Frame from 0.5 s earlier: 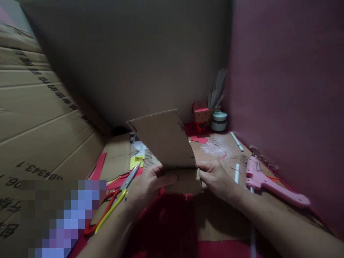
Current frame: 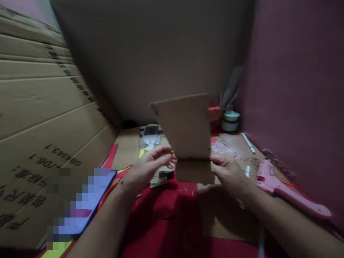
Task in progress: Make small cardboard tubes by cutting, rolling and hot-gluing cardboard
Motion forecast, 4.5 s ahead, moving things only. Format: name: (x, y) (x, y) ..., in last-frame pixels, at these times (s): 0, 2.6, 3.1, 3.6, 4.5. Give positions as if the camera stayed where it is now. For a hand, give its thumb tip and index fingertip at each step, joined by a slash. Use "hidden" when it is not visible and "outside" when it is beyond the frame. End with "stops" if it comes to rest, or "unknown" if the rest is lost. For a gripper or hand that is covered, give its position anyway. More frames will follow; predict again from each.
curled cardboard piece: (194, 171) (202, 186) (203, 186) (204, 191) (204, 197)
flat brown cardboard sheet: (185, 125) (176, 136) (172, 141) (170, 146) (169, 151)
red and yellow handled scissors: (112, 189) hidden (154, 199) (157, 199) (160, 199)
right hand: (203, 166)/(193, 165) (206, 176)/(194, 173) (207, 177)/(197, 177) (209, 181)/(198, 181) (208, 185)/(202, 188)

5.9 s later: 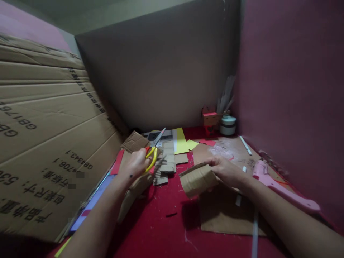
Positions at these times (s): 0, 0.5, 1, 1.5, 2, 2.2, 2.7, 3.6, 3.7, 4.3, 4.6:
curled cardboard piece: (198, 180) (196, 175) (196, 167) (194, 167) (192, 168) (191, 171) (191, 172) (185, 160) (185, 159) (186, 162) (186, 163)
red and yellow handled scissors: (152, 150) (160, 160) (157, 159) stops
pink hot glue gun: (266, 180) (266, 180) (266, 180) (266, 180) (266, 180) (266, 180) (266, 180) (266, 180) (266, 180) (272, 169) (268, 161)
left hand: (152, 157)/(149, 157) (169, 159)/(168, 159) (176, 157)/(178, 160) (181, 166)/(183, 158) (181, 164)/(182, 165) (181, 166)/(185, 169) (183, 168)/(184, 172) (181, 166)/(182, 162) (183, 165)/(182, 162) (187, 168)/(188, 164) (186, 167)/(191, 165)
right hand: (203, 176)/(192, 173) (203, 171)/(196, 171) (209, 165)/(195, 160) (210, 163)/(195, 159) (207, 164)/(192, 160) (206, 167)/(192, 162) (201, 170)/(190, 164) (243, 151)/(232, 139) (289, 189)/(270, 163) (280, 182)/(271, 170) (259, 183)/(245, 170)

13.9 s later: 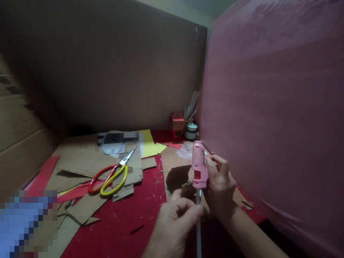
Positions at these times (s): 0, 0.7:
curled cardboard piece: (182, 183) (174, 172)
pink hot glue gun: (200, 166) (223, 155)
left hand: (202, 206)/(201, 224) (186, 191)/(185, 195)
right hand: (205, 170)/(204, 156) (217, 162)/(215, 153)

